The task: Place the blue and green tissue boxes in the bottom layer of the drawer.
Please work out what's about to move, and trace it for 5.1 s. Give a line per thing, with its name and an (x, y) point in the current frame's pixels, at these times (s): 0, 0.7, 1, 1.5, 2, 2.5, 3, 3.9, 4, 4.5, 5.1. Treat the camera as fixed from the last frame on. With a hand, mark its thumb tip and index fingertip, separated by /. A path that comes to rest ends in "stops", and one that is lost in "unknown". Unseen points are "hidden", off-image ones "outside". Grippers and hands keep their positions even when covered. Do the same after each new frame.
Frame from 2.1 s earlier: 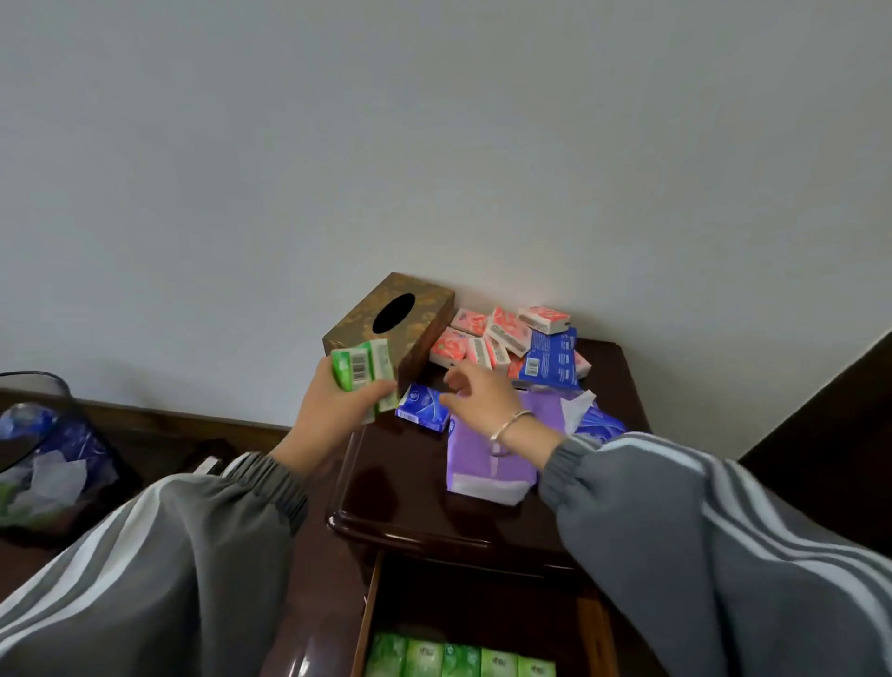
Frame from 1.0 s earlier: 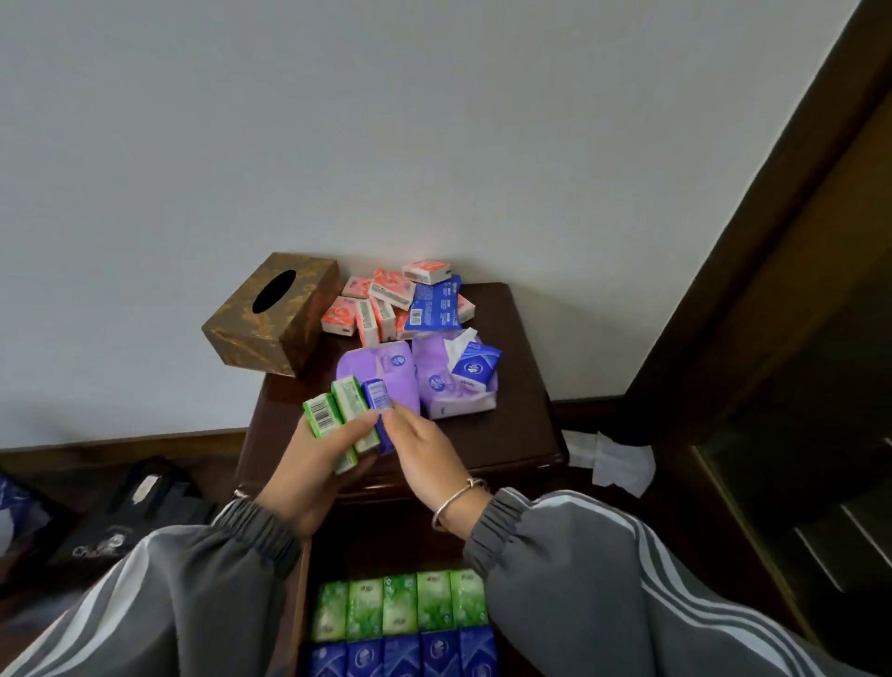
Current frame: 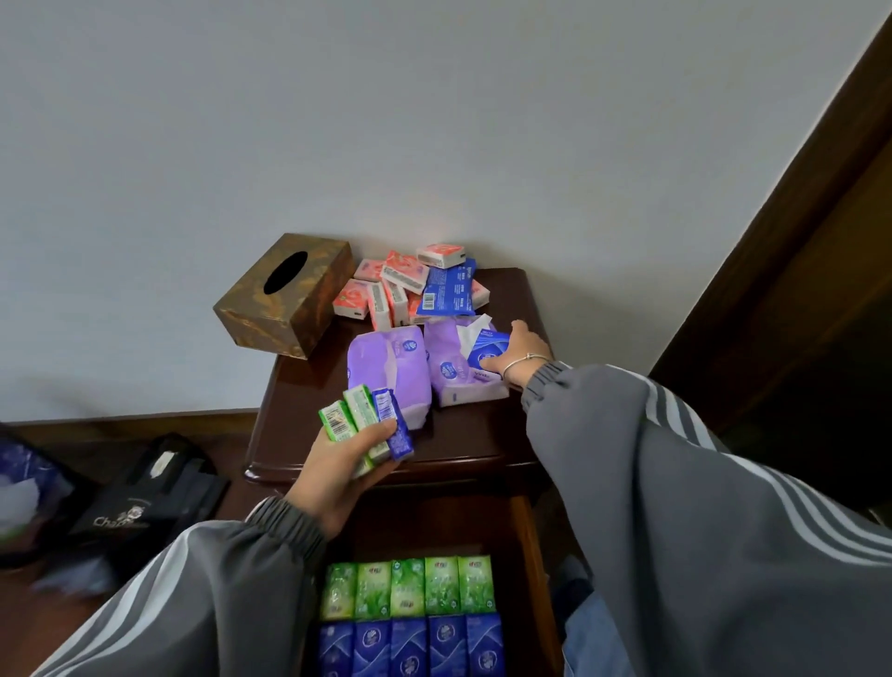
pair of green pocket tissue packs: (353, 420) (385, 559) (414, 634) (429, 676) (405, 649) (393, 642) (394, 645) (392, 644) (395, 643) (399, 639) (420, 645)
blue pocket tissue pack: (392, 422) (430, 552) (452, 632) outside (529, 590) (521, 624) hidden hidden hidden hidden hidden
blue pocket tissue pack: (488, 349) (471, 540) (478, 648) outside (515, 613) (508, 640) (507, 641) (517, 645) stops
left hand: (395, 428)/(390, 407) (435, 573)/(421, 527) (458, 651)/(422, 616) outside/(431, 652) (437, 657)/(420, 629) (425, 643)/(405, 620) (425, 648)/(403, 626) (424, 647)/(402, 625) (425, 648)/(401, 626) (433, 649)/(408, 621) outside/(417, 626)
right hand: (479, 362)/(515, 326) (473, 529)/(474, 505) (466, 624)/(471, 608) (459, 668)/(468, 642) (520, 593)/(528, 574) (502, 616)/(500, 592) (519, 627)/(510, 595) (517, 604)/(514, 600) (512, 606)/(508, 599) (475, 596)/(473, 580) (417, 637)/(420, 616)

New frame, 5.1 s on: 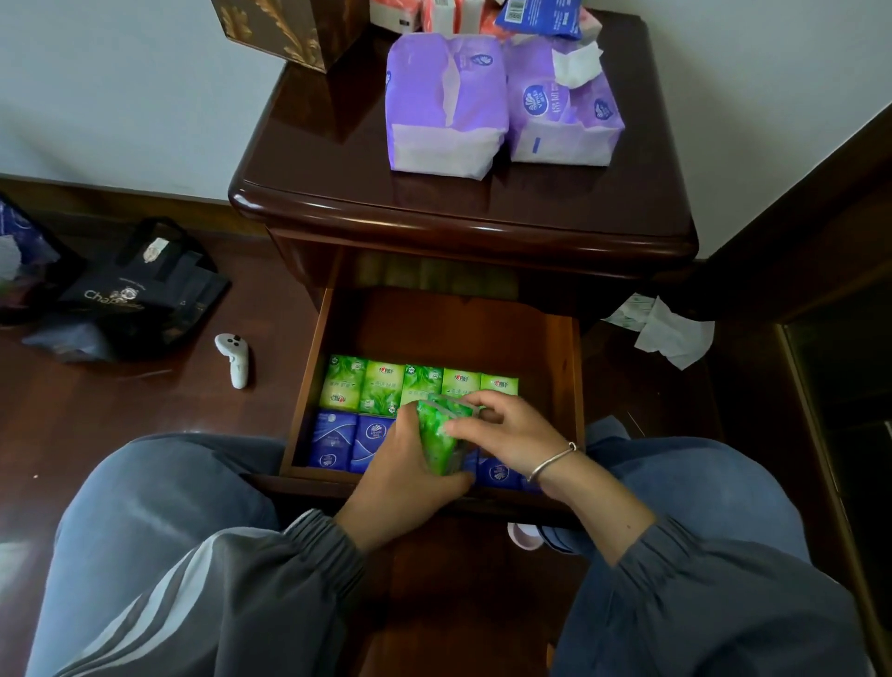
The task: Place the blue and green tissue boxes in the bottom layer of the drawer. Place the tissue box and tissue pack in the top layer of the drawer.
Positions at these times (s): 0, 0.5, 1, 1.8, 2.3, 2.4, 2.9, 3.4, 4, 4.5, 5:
pair of green pocket tissue packs: (443, 430) (440, 408) (539, 392) (538, 406) (534, 404) (531, 406) (525, 408) (537, 411) stops
brown patterned tissue box: (290, 28) (290, 28) (290, 28) (290, 28) (290, 28) (290, 28) (290, 28) (290, 28) (290, 28) outside outside
left hand: (473, 472)/(438, 417) (452, 419)/(426, 382) (340, 401)/(307, 374) (350, 414)/(317, 385) (353, 416)/(318, 386) (352, 416)/(317, 386) (351, 415)/(320, 381) (345, 389)/(326, 367) (458, 153)/(449, 90) outside (327, 35)/(270, 9)
right hand: (439, 423)/(443, 407) (444, 395)/(444, 376) (537, 394)/(543, 356) (549, 406)/(533, 373) (535, 402)/(531, 369) (527, 409)/(522, 360) (518, 420)/(519, 373) (568, 321)/(555, 277) (603, 153)/(637, 135) (604, 160)/(636, 133) (609, 158)/(648, 95)

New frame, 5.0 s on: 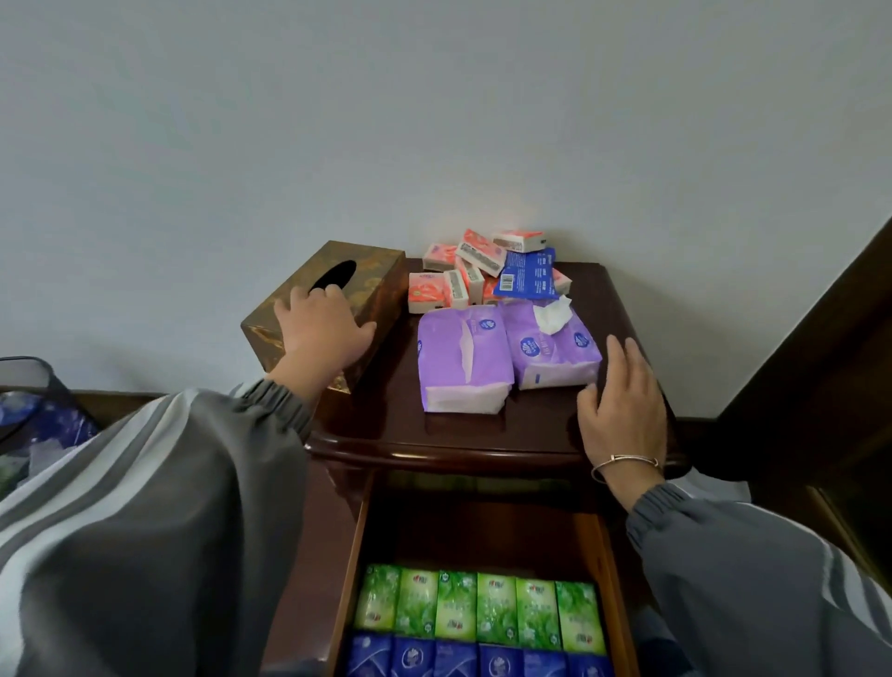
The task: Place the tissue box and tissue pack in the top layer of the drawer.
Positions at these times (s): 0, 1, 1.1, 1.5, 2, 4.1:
brown patterned tissue box: (326, 310) (357, 616) (400, 669) (464, 588) (444, 568) (433, 535)
purple soft tissue pack with a tissue sticking out: (551, 343) (753, 400) (795, 458) outside (631, 639) (644, 616)
left hand: (372, 317)/(332, 304) outside/(315, 615) outside/(380, 637) (455, 638)/(456, 562) (429, 628)/(432, 566) (461, 516)/(468, 536)
right hand: (595, 386)/(615, 341) (814, 480)/(850, 508) (870, 550)/outside outside (704, 675)/(704, 670) (693, 641)/(696, 640)

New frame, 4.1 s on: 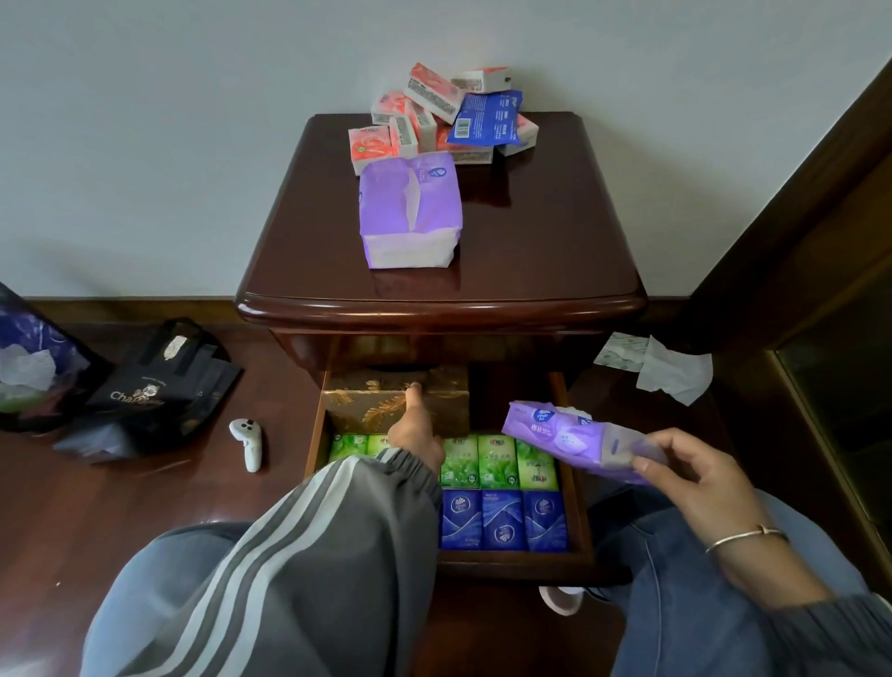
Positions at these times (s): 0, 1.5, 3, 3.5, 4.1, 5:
purple soft tissue pack with a tissue sticking out: (583, 440) (534, 430) (502, 396) (504, 401) hidden hidden
upper wooden drawer: (440, 332) (440, 332) (440, 332) (445, 334) (451, 393) (442, 430)
left hand: (423, 381)/(432, 402) (429, 431)/(427, 386) (327, 470)/(317, 454) (309, 354)/(285, 309) (263, 418)/(245, 408) (389, 550)/(358, 555)
right hand: (629, 462)/(630, 458) (575, 459)/(578, 460) (513, 416)/(516, 413) (583, 338)/(600, 333) (634, 460)/(649, 404) (540, 568)/(530, 519)

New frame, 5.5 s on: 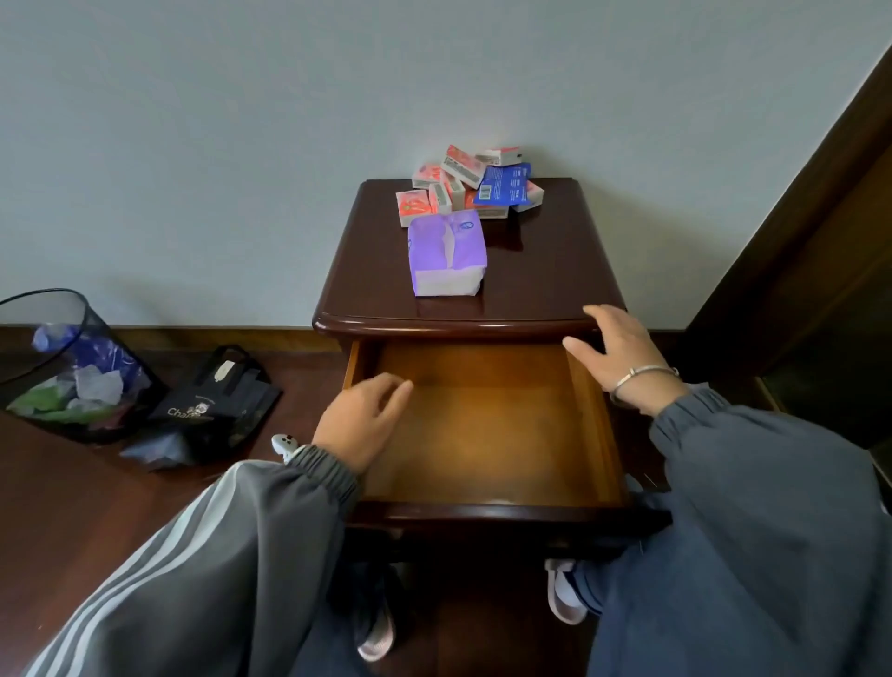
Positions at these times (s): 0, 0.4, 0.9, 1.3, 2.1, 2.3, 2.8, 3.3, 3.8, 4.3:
pair of pink pocket tissue packs: (422, 204) (422, 204) (422, 204) (415, 211) (383, 204) (381, 201) (363, 193) (366, 380) (406, 439) (407, 444)
pink pocket tissue pack: (453, 191) (453, 191) (453, 191) (453, 191) (440, 184) (441, 188) (428, 139) (482, 403) (480, 453) (484, 448)
pink pocket tissue pack: (464, 166) (464, 166) (464, 166) (464, 166) (447, 162) (451, 166) (457, 120) (505, 393) (488, 471) (483, 480)
left hand: (409, 382)/(407, 391) (394, 251)/(379, 244) (467, 189)/(408, 176) (425, 209)/(375, 190) (399, 210)/(358, 190) (399, 211)/(359, 191) (380, 202)/(341, 198) (377, 412)/(364, 375) (419, 459)/(411, 424) (424, 451)/(410, 442)
right hand: (566, 336)/(586, 303) (519, 274)/(551, 250) (514, 260)/(543, 237) (515, 263)/(542, 239) (427, 210)/(451, 158) (452, 187)/(451, 151) (421, 155)/(456, 102) (468, 419)/(488, 386) (474, 464)/(497, 438) (482, 450)/(501, 446)

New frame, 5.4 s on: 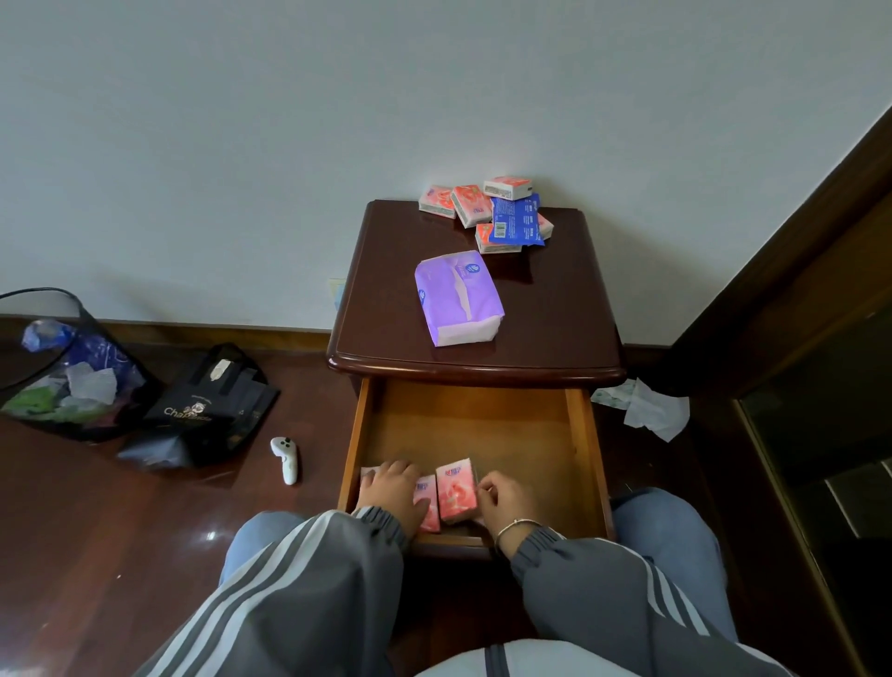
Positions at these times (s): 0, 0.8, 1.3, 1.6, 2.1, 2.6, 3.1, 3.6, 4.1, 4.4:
pink pocket tissue pack: (456, 490) (455, 510) (451, 507) (451, 507) (451, 507) (451, 507) (451, 507) (451, 507) (451, 507) hidden
pink pocket tissue pack: (482, 511) (515, 493) (490, 508) (489, 510) (508, 497) (501, 507) (490, 511) (489, 510) (489, 468) hidden
left hand: (429, 494)/(422, 462) (463, 524)/(467, 477) (416, 494)/(406, 470) (408, 494)/(404, 475) (400, 492)/(402, 484) (401, 492)/(403, 476) (402, 495)/(403, 477) (409, 499)/(412, 472) (397, 240)/(400, 231) (428, 187)/(410, 190)
right hand: (483, 486)/(478, 491) (521, 514)/(519, 462) (495, 518)/(493, 472) (504, 525)/(494, 478) (506, 487)/(520, 476) (501, 507)/(507, 486) (497, 512)/(507, 500) (493, 499)/(488, 475) (519, 247)/(516, 243) (502, 168)/(518, 164)

